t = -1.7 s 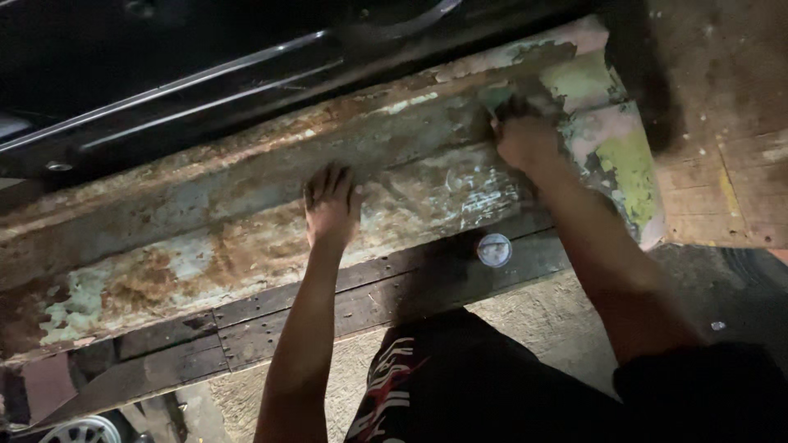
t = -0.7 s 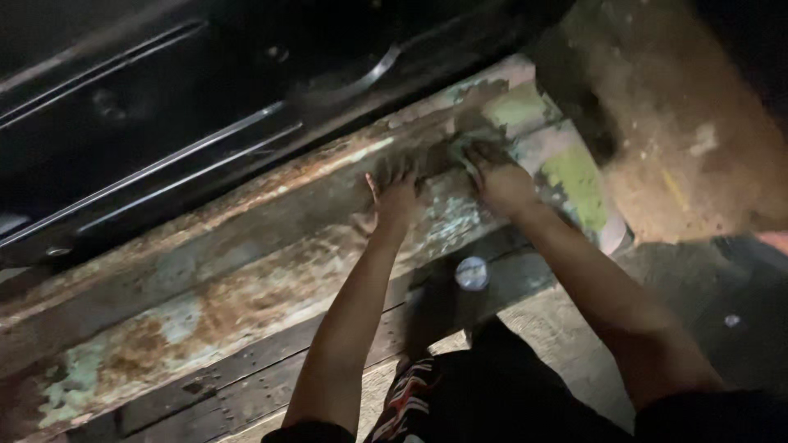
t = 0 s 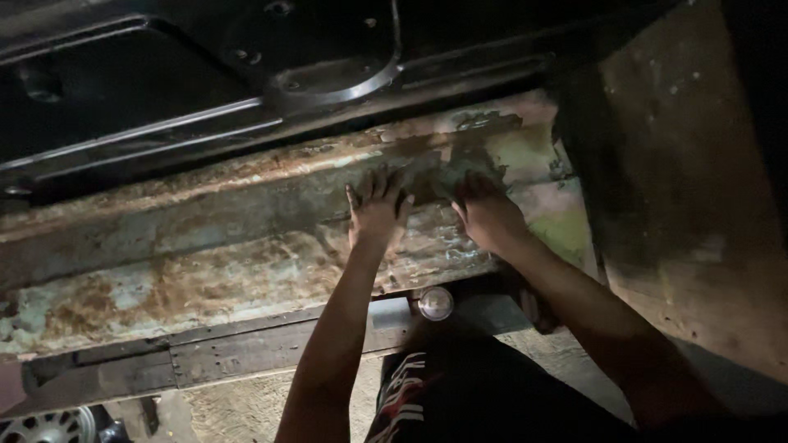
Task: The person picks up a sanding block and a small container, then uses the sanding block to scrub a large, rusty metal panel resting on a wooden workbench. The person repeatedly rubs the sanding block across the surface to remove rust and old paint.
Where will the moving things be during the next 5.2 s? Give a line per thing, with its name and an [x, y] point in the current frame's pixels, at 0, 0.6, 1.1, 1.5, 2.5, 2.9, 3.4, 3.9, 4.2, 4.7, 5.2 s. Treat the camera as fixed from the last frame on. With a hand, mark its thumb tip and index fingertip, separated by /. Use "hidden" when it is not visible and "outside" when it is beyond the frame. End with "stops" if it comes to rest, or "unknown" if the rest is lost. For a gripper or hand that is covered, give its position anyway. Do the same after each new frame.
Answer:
green sanding block: [465, 188] [469, 167] [468, 177] [464, 163] [469, 187] [466, 179] [455, 190] [453, 196] [461, 173] [474, 176] [457, 182]
right hand: [453, 200]/[460, 178] [453, 187]/[459, 168] [454, 192]/[459, 172] [455, 179]/[464, 164] [457, 201]/[460, 185] [449, 194]/[459, 186] [446, 199]/[453, 193] [445, 205]/[448, 191] [439, 190]/[445, 174] [455, 197]/[459, 186] [455, 202]/[456, 186]

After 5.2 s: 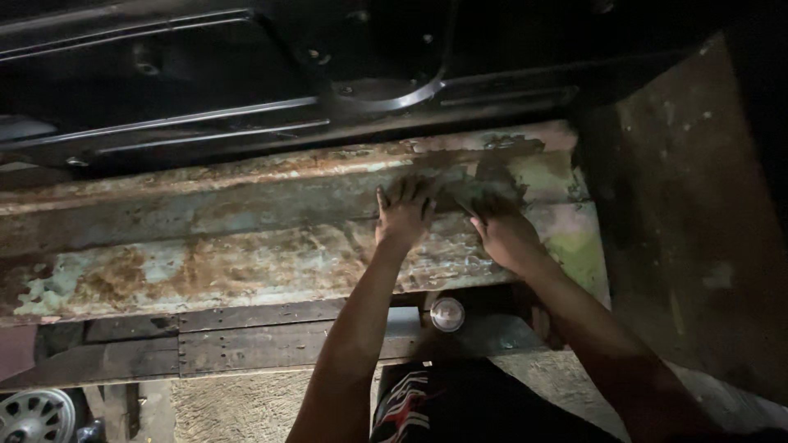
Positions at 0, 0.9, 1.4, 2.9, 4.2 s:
green sanding block: [478, 201] [484, 202] [494, 204] [492, 177] [497, 188]
right hand: [475, 218]/[476, 204] [474, 215]/[478, 202] [484, 218]/[491, 217] [475, 193]/[483, 184] [477, 202]/[491, 198]

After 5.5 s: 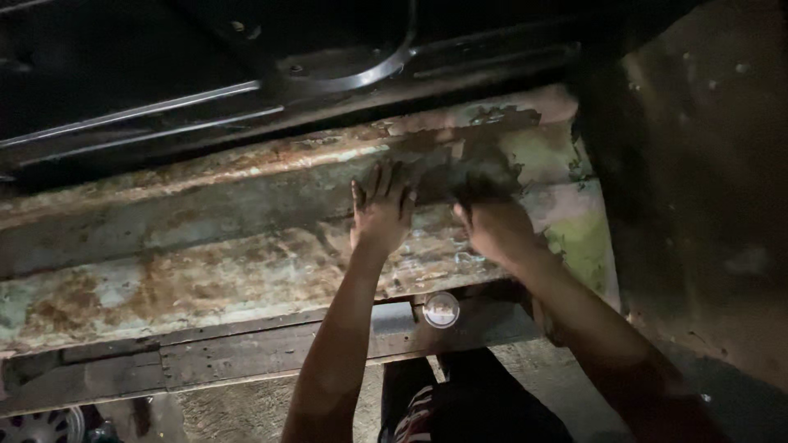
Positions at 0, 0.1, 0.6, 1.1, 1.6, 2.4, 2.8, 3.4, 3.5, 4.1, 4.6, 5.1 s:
green sanding block: [474, 192] [472, 198] [444, 203] [419, 202] [417, 187] [423, 152] [403, 179] [412, 202] [422, 173] [397, 147] [386, 157] [395, 152]
left hand: [412, 197]/[404, 169] [411, 196]/[403, 166] [361, 198]/[361, 175] [329, 219]/[321, 194] [328, 212]/[323, 183] [312, 222]/[298, 194] [313, 219]/[298, 192] [317, 219]/[302, 194] [319, 222]/[305, 195] [321, 213]/[311, 188] stops
right hand: [461, 211]/[469, 202] [462, 214]/[471, 203] [444, 229]/[444, 204] [406, 210]/[424, 198] [391, 194]/[414, 197] [406, 167]/[427, 170] [395, 193]/[404, 178] [406, 219]/[411, 196] [413, 187]/[432, 194] [382, 165]/[402, 165] [366, 167]/[380, 162] [379, 163]/[386, 145]

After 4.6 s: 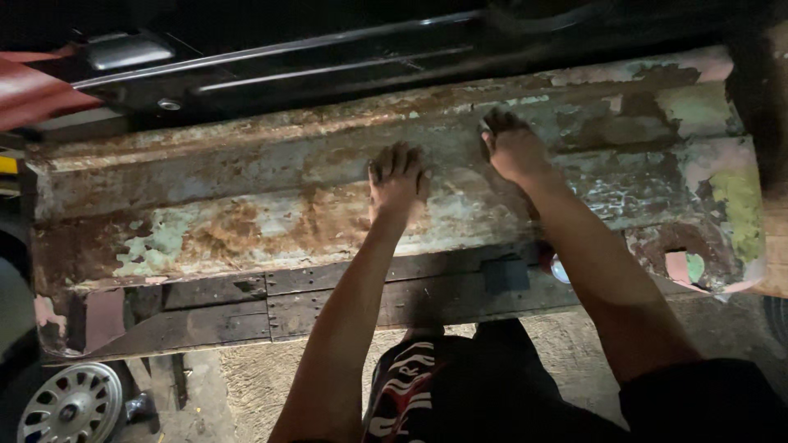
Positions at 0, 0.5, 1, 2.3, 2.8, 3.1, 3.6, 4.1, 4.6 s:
green sanding block: [497, 123] [505, 120] [513, 118] [492, 120] [500, 121] [515, 112] [474, 122] [542, 102] [494, 145]
right hand: [479, 130]/[487, 130] [488, 129]/[495, 114] [502, 113]/[507, 117] [482, 127]/[489, 109] [489, 132]/[499, 112] [500, 124]/[507, 117] [468, 135]/[462, 125] [537, 138]/[544, 132] [486, 162]/[488, 142]

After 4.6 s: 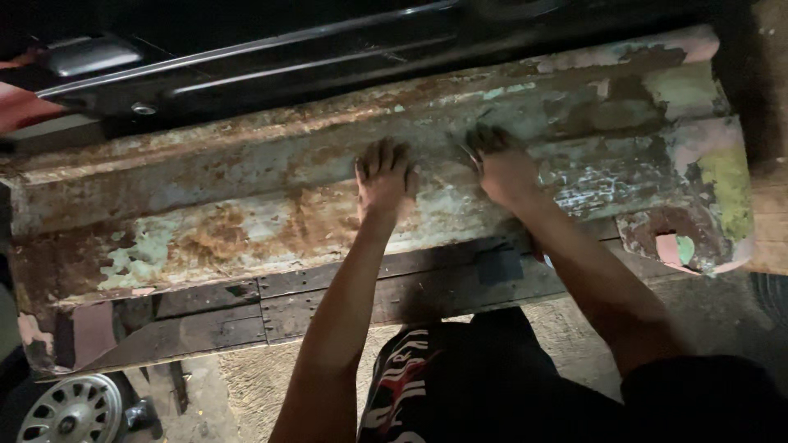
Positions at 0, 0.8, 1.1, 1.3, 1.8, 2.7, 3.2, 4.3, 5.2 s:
green sanding block: [481, 140] [485, 130] [485, 147] [485, 121] [501, 113] [499, 151] [494, 156] [489, 161] [493, 164]
right hand: [474, 158]/[476, 137] [471, 141]/[469, 123] [474, 164]/[476, 141] [469, 133]/[476, 113] [487, 124]/[493, 112] [485, 166]/[484, 138] [488, 187]/[491, 160] [480, 169]/[495, 180] [479, 185]/[490, 158]

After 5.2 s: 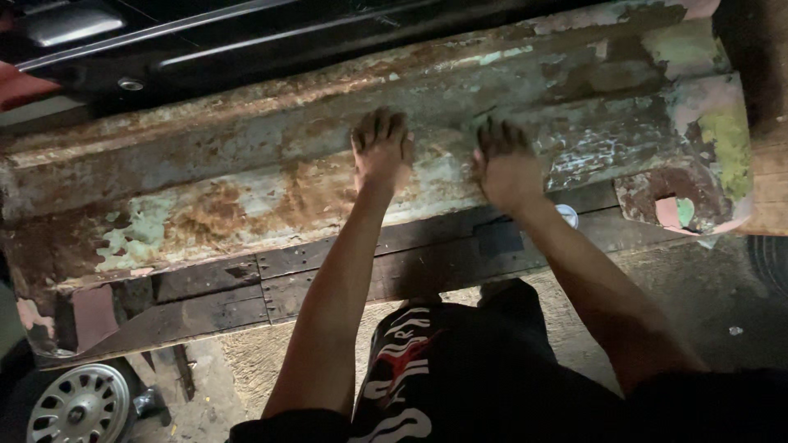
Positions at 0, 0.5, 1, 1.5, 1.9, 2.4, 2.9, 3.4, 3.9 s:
green sanding block: [492, 133] [502, 126] [519, 115] [515, 112] [552, 104] [537, 125] [530, 154] [536, 161] [541, 160]
left hand: [410, 139]/[401, 115] [409, 141]/[402, 114] [412, 138]/[402, 112] [409, 139]/[402, 114] [408, 139]/[399, 114] [406, 136]/[398, 112] [405, 134]/[397, 111] [424, 165]/[409, 131] [425, 168]/[412, 137]
right hand: [478, 155]/[489, 127] [480, 145]/[490, 112] [512, 124]/[529, 145] [497, 117]/[515, 144] [530, 109]/[553, 134] [515, 156]/[522, 117] [511, 170]/[516, 139] [524, 184]/[536, 153] [524, 176]/[540, 151]

